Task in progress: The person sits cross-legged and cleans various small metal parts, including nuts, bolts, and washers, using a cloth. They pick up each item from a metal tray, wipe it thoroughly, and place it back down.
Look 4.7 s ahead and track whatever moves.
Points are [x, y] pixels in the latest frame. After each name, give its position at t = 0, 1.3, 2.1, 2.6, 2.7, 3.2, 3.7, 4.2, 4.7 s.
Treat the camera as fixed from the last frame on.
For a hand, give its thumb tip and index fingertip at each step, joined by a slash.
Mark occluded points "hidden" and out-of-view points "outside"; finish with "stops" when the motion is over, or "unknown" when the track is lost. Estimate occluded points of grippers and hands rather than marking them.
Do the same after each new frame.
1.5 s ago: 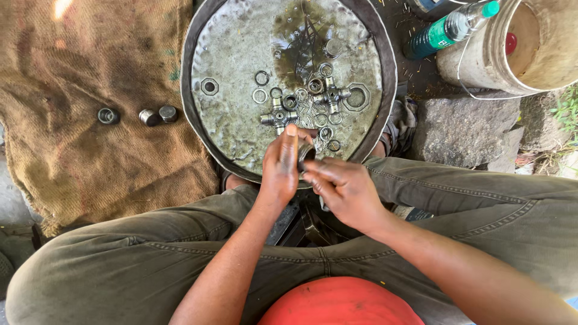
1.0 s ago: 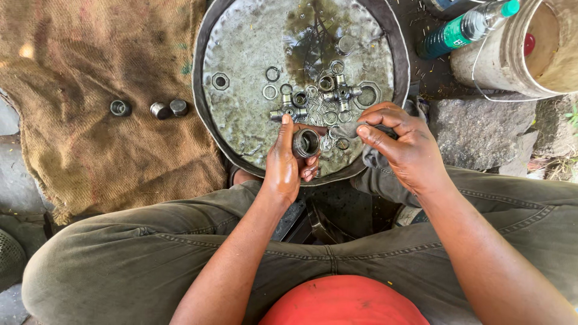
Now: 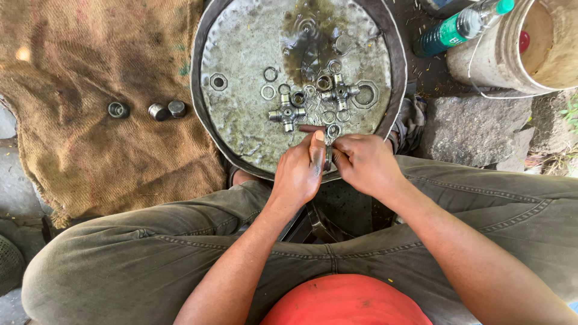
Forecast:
steel bearing cup: [327, 157] [312, 154] [305, 149] [306, 149] [307, 153] [307, 150] [311, 156] [309, 157] [319, 148]
small grey cloth: hidden [336, 161] [334, 178] [333, 188] [332, 181] [327, 151] [328, 156] [329, 161] [330, 165]
left hand: [318, 137]/[318, 154] [303, 130]/[318, 147] [295, 125]/[323, 135] [290, 125]/[311, 141] [292, 125]/[315, 141] [296, 123]/[320, 136] [299, 127]/[315, 144] [295, 126]/[315, 147] [307, 125]/[324, 131]
right hand: [336, 153]/[337, 150] [322, 164]/[320, 152] [328, 173]/[313, 151] [317, 177]/[306, 157] [324, 174]/[312, 156] [326, 161]/[321, 147] [324, 162]/[320, 154] [318, 176]/[313, 158] [318, 168]/[316, 151]

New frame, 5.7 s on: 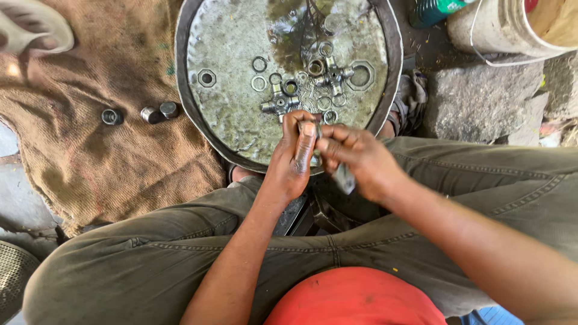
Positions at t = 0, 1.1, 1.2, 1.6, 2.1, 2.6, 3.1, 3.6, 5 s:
small grey cloth: [340, 174] [344, 173] [337, 186] [333, 188] [334, 179] [338, 177] [338, 186] [329, 168] [337, 184]
right hand: [320, 148]/[311, 145] [319, 146]/[310, 138] [318, 156]/[310, 141] [317, 161]/[310, 144] [316, 161]/[311, 148] [318, 151]/[313, 145] [317, 162]/[314, 151] [315, 158]/[311, 149] [317, 157]/[313, 145]

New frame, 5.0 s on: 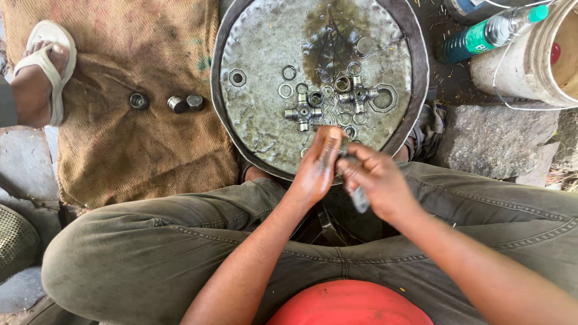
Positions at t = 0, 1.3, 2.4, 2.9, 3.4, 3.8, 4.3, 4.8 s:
steel bearing cup: [340, 150] [327, 148] [308, 134] [304, 134] [306, 132] [308, 133] [304, 131] [305, 121]
small grey cloth: [357, 193] [349, 163] [354, 79] [342, 32] [337, 40] [333, 50] [328, 63] [343, 52]
left hand: [333, 134]/[342, 135] [313, 122]/[339, 135] [287, 114]/[313, 128] [285, 117]/[308, 127] [289, 116]/[310, 127] [292, 116]/[313, 128] [285, 108]/[313, 126] [284, 95]/[315, 116]
right hand: [342, 164]/[339, 153] [338, 167]/[336, 153] [352, 74]/[352, 66] [347, 42]/[346, 24] [338, 39]/[348, 36] [331, 51]/[333, 38] [327, 71]/[323, 59] [347, 49]/[341, 35]

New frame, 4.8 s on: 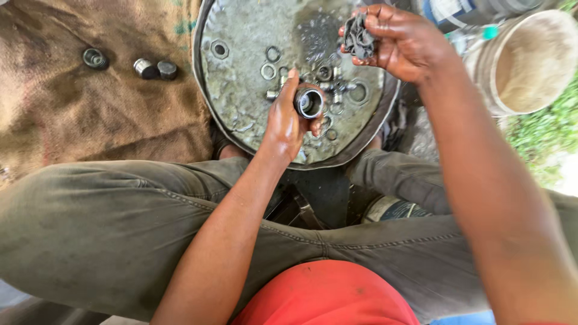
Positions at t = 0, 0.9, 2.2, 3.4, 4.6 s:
steel bearing cup: [309, 102] [341, 130] [344, 135] [339, 140] [339, 139]
small grey cloth: [359, 38] [378, 144] [346, 136] [335, 134] [336, 137]
left hand: [291, 71]/[320, 98] [330, 99]/[353, 134] [331, 104]/[350, 131] [332, 111]/[344, 138] [332, 109]/[347, 132]
right hand: [365, 35]/[359, 21] [392, 155]/[382, 140] [355, 145]/[353, 126] [340, 142]/[338, 134] [343, 142]/[345, 130]

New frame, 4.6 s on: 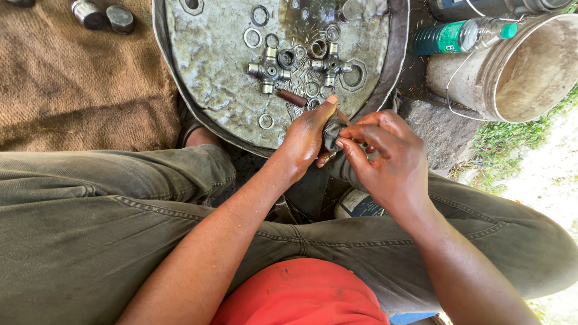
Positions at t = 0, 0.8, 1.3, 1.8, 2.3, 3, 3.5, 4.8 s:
steel bearing cup: [334, 135] [333, 133] [332, 132] [332, 130] [329, 130] [328, 128] [329, 120] [386, 137]
small grey cloth: [334, 136] [335, 133] [334, 132] [336, 131] [334, 132] [340, 131] [390, 121] hidden
left hand: [332, 98]/[344, 127] [329, 100]/[341, 126] [330, 98]/[338, 128] [327, 93]/[345, 123] [323, 95]/[339, 125] [319, 92]/[336, 123] [315, 85]/[336, 119] [397, 148]/[391, 121]
right hand: [342, 143]/[347, 131] [337, 143]/[338, 134] [334, 142]/[340, 131] [338, 143]/[347, 131] [336, 137]/[344, 128] [335, 143]/[342, 121] [400, 125]/[398, 103] [349, 128]/[336, 92]

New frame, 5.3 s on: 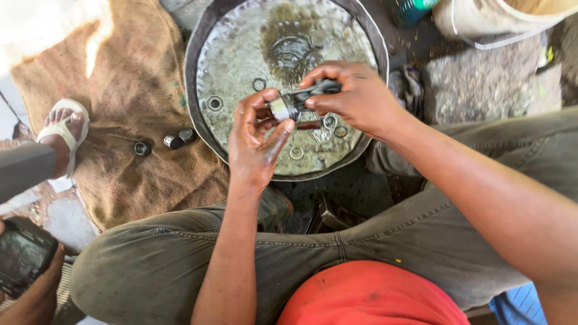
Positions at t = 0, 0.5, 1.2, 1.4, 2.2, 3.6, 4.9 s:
steel bearing cup: [284, 107] [302, 119] [299, 120] [295, 120] [298, 122] [295, 121] [303, 128]
small grey cloth: [318, 90] [322, 95] [326, 99] [327, 107] [319, 112] [318, 112] hidden
left hand: [295, 127]/[274, 95] [312, 134]/[294, 103] [314, 136]/[295, 105] [313, 138]/[295, 106] [303, 132]/[299, 98] [287, 119]/[298, 105] [289, 111]/[309, 114]
right hand: [306, 105]/[302, 90] [305, 103]/[310, 92] [312, 103]/[316, 93] [313, 110]/[318, 99] [323, 119]/[308, 117] [302, 125]/[294, 115] [306, 121]/[297, 110]

